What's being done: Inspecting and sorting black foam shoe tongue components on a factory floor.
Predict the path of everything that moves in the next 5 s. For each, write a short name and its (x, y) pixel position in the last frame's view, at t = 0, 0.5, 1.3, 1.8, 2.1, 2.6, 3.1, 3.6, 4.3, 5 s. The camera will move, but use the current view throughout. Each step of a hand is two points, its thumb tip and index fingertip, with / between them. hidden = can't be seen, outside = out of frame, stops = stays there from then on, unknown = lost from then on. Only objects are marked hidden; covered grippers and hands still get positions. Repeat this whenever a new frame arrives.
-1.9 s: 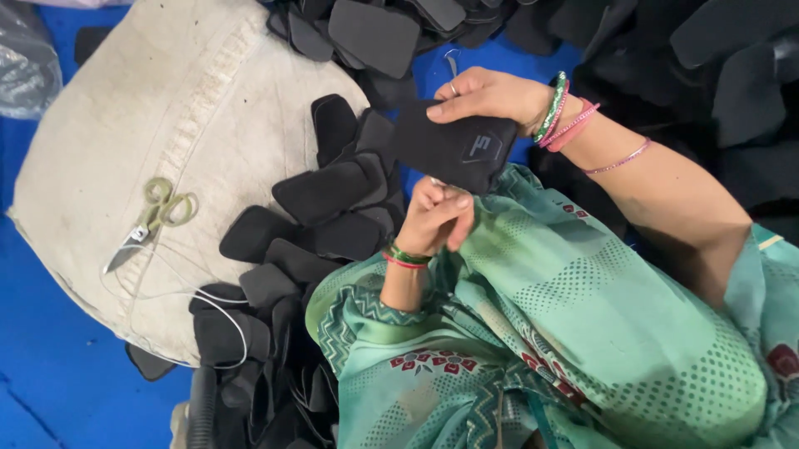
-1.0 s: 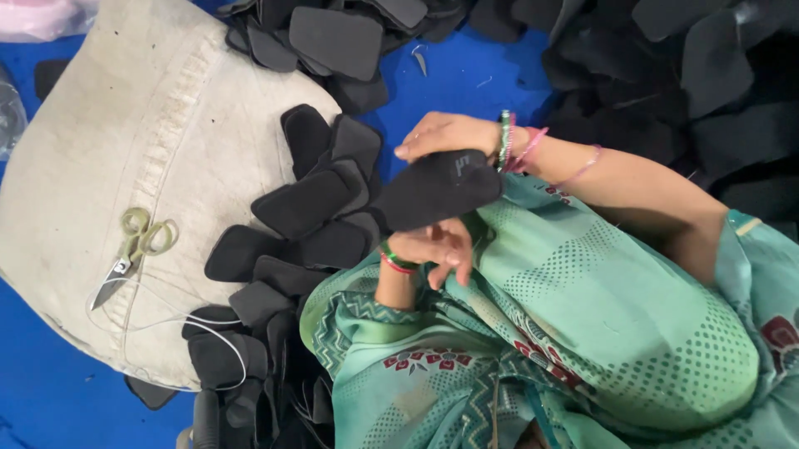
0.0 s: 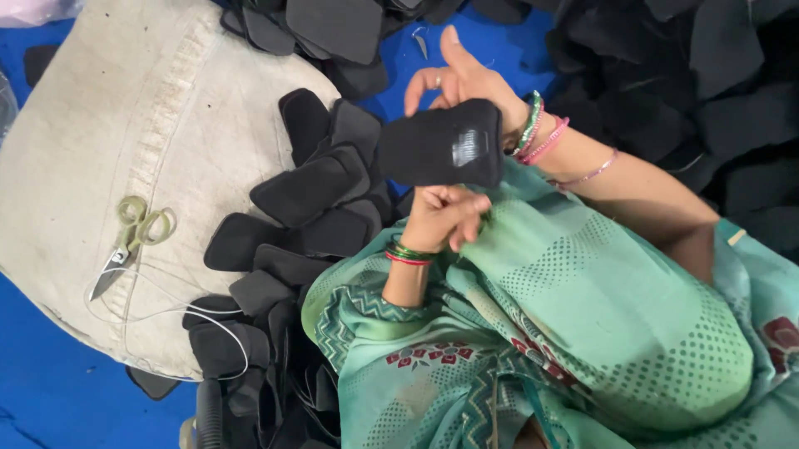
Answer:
black foam shoe tongue with logo: (441, 146) (432, 138) (405, 157) (412, 110) (389, 150) (393, 167) (396, 197) (405, 145) (429, 150) (422, 148)
left hand: (477, 195)/(480, 207) (431, 172)/(451, 192) (372, 121)/(405, 138) (323, 155)/(369, 161) (317, 167)/(323, 136) (331, 152)/(340, 117) (399, 133)/(385, 112) (334, 144)/(346, 126) (387, 135)/(373, 120) (374, 135)/(355, 118)
right hand: (450, 30)/(412, 108) (448, 69)/(424, 85) (433, 239)/(371, 192) (420, 159)/(391, 114) (467, 94)/(452, 56) (406, 186)/(388, 202) (430, 271)/(439, 274) (404, 162)/(441, 199) (418, 204)/(410, 180) (431, 175)/(421, 179)

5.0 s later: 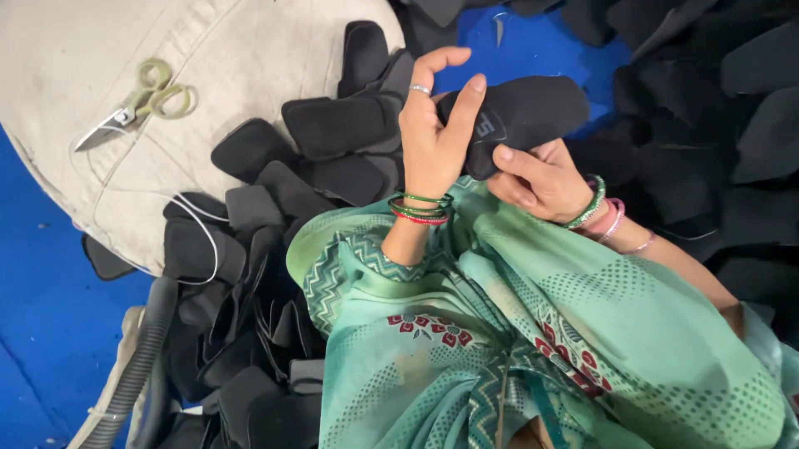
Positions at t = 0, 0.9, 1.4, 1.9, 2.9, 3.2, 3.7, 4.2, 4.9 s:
black foam shoe tongue with logo: (514, 118) (508, 119) (539, 105) hidden hidden hidden hidden hidden hidden
black foam shoe tongue with logo: hidden hidden hidden hidden (454, 154) (458, 129) (454, 133) (452, 140) (447, 157)
left hand: (478, 83)/(464, 57) (463, 123)/(472, 104) (519, 127)/(506, 115) (158, 157)/(103, 158) (445, 175)/(459, 159) (442, 162)/(455, 149) (445, 156)/(451, 147) (433, 141)/(432, 137) (442, 180)/(444, 153)
right hand: (504, 150)/(494, 150) (642, 65)/(673, 14) (548, 98)/(566, 86) (745, 42)/(737, 46) (466, 136)/(455, 120) (490, 141)/(470, 113) (486, 162)/(463, 130) (469, 164)/(473, 128) (461, 161)/(461, 149)

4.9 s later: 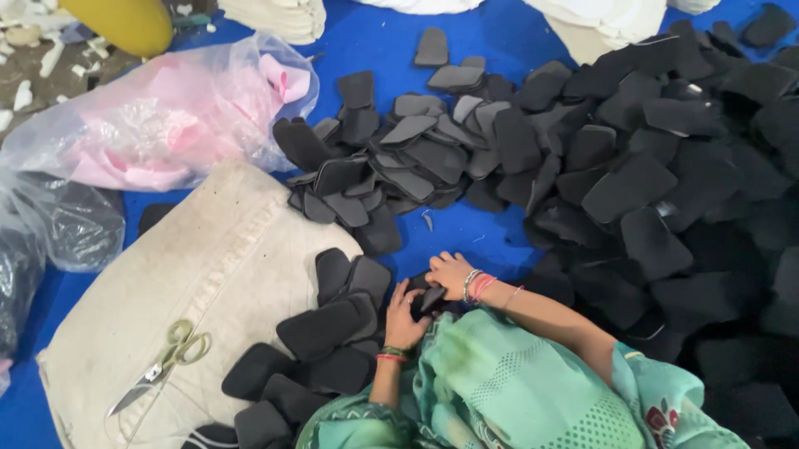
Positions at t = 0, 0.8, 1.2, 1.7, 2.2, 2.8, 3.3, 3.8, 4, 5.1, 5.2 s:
black foam shoe tongue with logo: (427, 294) (430, 301) (430, 298) (425, 295) (419, 278) (435, 328) (458, 351) (434, 361) (429, 341) (406, 335) (410, 339)
left hand: (429, 314)/(423, 292) (413, 298)/(411, 281) (429, 301)/(410, 286) (429, 302)/(420, 300) (406, 279)/(411, 282) (394, 320)/(407, 280) (455, 265)/(457, 266) (432, 269)/(442, 272) (423, 269)/(428, 268) (400, 287)/(416, 280) (402, 279)/(426, 285)
right hand: (440, 294)/(436, 285) (446, 309)/(436, 284) (449, 303)/(435, 279) (439, 284)/(430, 270) (432, 289)/(422, 267) (413, 278)/(375, 284) (425, 305)/(395, 320) (406, 330)/(376, 355) (410, 297)/(376, 320) (408, 346)/(406, 361) (416, 370)/(418, 376)

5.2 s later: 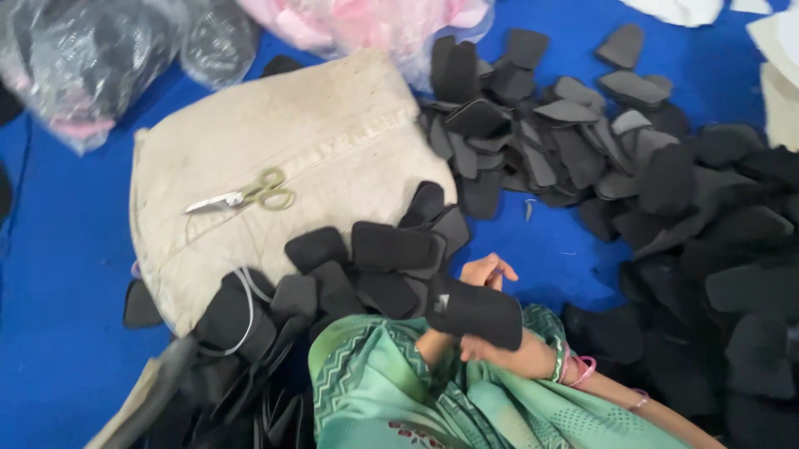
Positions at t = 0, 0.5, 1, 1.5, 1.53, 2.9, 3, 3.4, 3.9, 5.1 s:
black foam shoe tongue with logo: (474, 313) (490, 311) (526, 305) (500, 311) (497, 310) (565, 264) (574, 263) (574, 268) hidden hidden
left hand: (497, 257)/(513, 277) (495, 252)/(502, 266) (518, 253)/(523, 269) (543, 258)/(543, 270) (543, 257)/(544, 268) (520, 269)/(539, 260) (528, 270)/(541, 256) (535, 286)/(535, 257) (520, 297)/(523, 286) (494, 296)/(489, 291)
right hand: (472, 343)/(466, 348) (473, 345)/(462, 336) (496, 323)/(491, 327) (485, 325)/(494, 370) (486, 325)/(486, 363) (593, 254)/(573, 245) (599, 256)/(578, 246) (584, 283)/(583, 262) (670, 240)/(669, 239) (501, 311)/(511, 288)

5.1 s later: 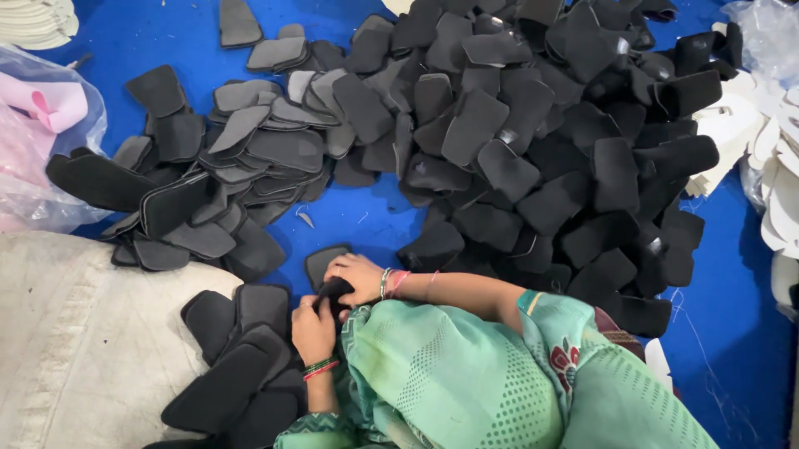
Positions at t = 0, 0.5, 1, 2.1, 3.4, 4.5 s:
black foam shoe tongue with logo: (331, 277) (325, 293) (328, 297) (326, 298) (332, 314) (320, 357)
left hand: (325, 300)/(320, 300) (326, 304)/(317, 300) (306, 296)/(305, 289) (317, 298)/(308, 289) (307, 292)/(304, 284) (290, 313)/(276, 292)
right hand: (343, 302)/(328, 281) (347, 310)/(327, 289) (334, 289)/(321, 283) (332, 300)/(323, 284) (318, 318)/(300, 315) (316, 326)/(278, 349)

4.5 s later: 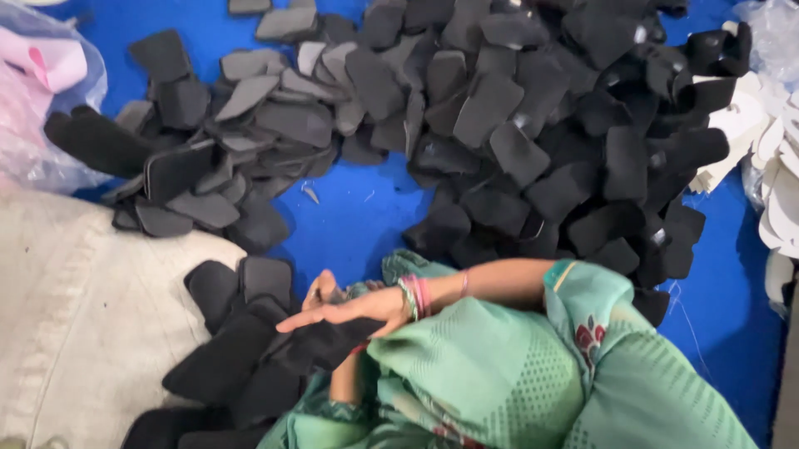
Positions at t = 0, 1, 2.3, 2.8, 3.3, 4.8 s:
black foam shoe tongue with logo: (327, 343) (316, 325) (327, 264) (320, 268) (320, 276) (331, 238)
left hand: (295, 298)/(283, 277) (308, 269)/(311, 284) (316, 294)/(325, 296) (300, 300)/(332, 313) (303, 332)/(323, 302) (321, 271)/(302, 257)
right hand: (326, 311)/(285, 333) (326, 350)/(369, 359) (311, 234)/(309, 237) (296, 243)/(304, 252) (294, 248)/(296, 261) (330, 249)/(321, 230)

